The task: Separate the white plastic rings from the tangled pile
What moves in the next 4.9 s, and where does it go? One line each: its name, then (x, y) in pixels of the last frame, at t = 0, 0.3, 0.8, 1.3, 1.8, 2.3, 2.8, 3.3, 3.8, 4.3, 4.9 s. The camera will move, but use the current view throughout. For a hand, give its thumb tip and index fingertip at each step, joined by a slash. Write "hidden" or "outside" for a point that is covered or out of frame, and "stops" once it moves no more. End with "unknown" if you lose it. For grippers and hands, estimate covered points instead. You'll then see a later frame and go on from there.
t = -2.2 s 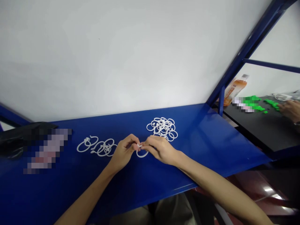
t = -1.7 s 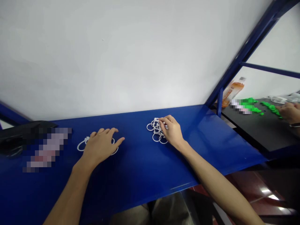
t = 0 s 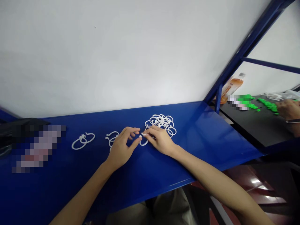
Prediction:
white plastic ring: (143, 139) (144, 147) (144, 145) (142, 141) (158, 120) hidden hidden hidden hidden hidden hidden
white plastic ring: hidden hidden hidden hidden hidden (118, 136) (138, 143) (137, 145) (138, 147) (169, 127) (170, 128)
white plastic ring: (113, 137) (113, 137) (113, 137) (113, 137) (113, 137) (113, 137) (113, 137) (113, 137) (113, 137) (116, 138) (120, 136)
left hand: (139, 137)/(139, 131) (138, 140)/(140, 140) (139, 137)/(139, 140) (139, 139)/(140, 136) (115, 133)/(116, 129) (116, 131)/(119, 130) (138, 137)/(135, 141) (137, 141)/(135, 141) (139, 143)/(134, 145) (114, 140)/(120, 136) (118, 132)/(116, 134)
right hand: (145, 135)/(143, 135) (143, 142)/(143, 144) (142, 141)/(143, 140) (143, 137)/(139, 136) (156, 118)/(155, 118) (151, 124)/(149, 123) (141, 140)/(140, 140) (141, 145)/(138, 146) (141, 146)/(137, 148) (169, 127)/(165, 128) (169, 127)/(166, 128)

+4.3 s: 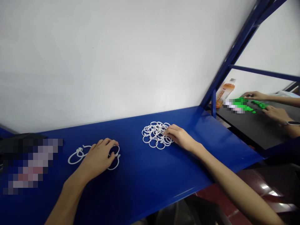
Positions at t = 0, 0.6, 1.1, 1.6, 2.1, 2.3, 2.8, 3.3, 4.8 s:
white plastic ring: (114, 150) (117, 147) (129, 153) (142, 148) (144, 159) (144, 160) (154, 140) hidden hidden
white plastic ring: (113, 162) (113, 162) (113, 162) hidden hidden hidden hidden (118, 162) (147, 161)
left hand: (112, 151)/(118, 147) (116, 143)/(114, 145) (130, 146)/(124, 153) (135, 150)/(136, 149) (136, 153)/(138, 156) (137, 153)/(138, 158) (130, 149)/(131, 144) (120, 153)/(124, 150) (140, 155)/(139, 161)
right hand: (167, 135)/(163, 136) (166, 135)/(164, 136) (136, 159)/(131, 156) (139, 159)/(140, 153) (143, 156)/(142, 157) (143, 158)/(144, 159) (154, 139)/(148, 139) (158, 134)/(157, 135) (145, 157)/(140, 156)

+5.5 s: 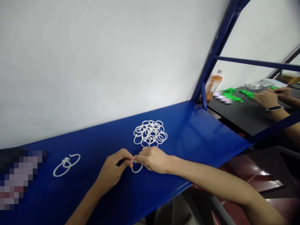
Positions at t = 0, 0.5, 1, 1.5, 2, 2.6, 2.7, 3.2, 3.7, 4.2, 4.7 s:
white plastic ring: (137, 166) (138, 167) (139, 168) (136, 157) (148, 130) hidden hidden hidden hidden hidden hidden
white plastic ring: (72, 160) (72, 160) (72, 160) (72, 160) (94, 153) (113, 146) (117, 145) (127, 152) (130, 165) (146, 129) hidden
white plastic ring: (61, 169) (61, 169) (61, 169) (61, 169) (86, 157) (108, 147) (113, 148) (113, 150) (113, 152) (116, 153) (123, 153)
left hand: (131, 158)/(132, 163) (131, 159)/(132, 165) (133, 159)/(134, 166) (129, 149)/(129, 150) (99, 149)/(102, 146) (110, 146)/(112, 138) (114, 146)/(116, 141) (127, 151)/(126, 156) (131, 156)/(126, 164) (114, 149)/(115, 144) (119, 148)/(116, 154)
right hand: (139, 162)/(133, 161) (139, 162)/(137, 162) (138, 162)/(139, 163) (137, 150)/(137, 151) (145, 130)/(145, 130) (141, 138)/(141, 138) (141, 139)/(140, 140) (135, 148)/(133, 146) (133, 162)/(131, 164) (144, 128)/(144, 128) (139, 133)/(138, 132)

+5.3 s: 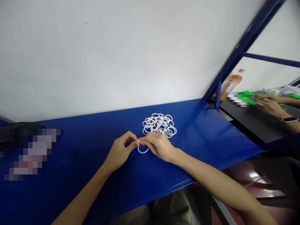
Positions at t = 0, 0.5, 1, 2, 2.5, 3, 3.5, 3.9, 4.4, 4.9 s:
white plastic ring: (143, 147) (142, 144) (163, 116) hidden hidden hidden hidden hidden hidden hidden
left hand: (139, 140)/(135, 143) (138, 139)/(137, 135) (136, 138)/(135, 132) unknown
right hand: (143, 143)/(138, 142) (142, 140)/(138, 139) (162, 114)/(161, 112) (155, 117)/(157, 116) (152, 122)/(154, 121) (150, 130)/(154, 119) (150, 129)/(154, 121) (151, 125)/(156, 116) (148, 127)/(154, 119) (152, 126)/(160, 124)

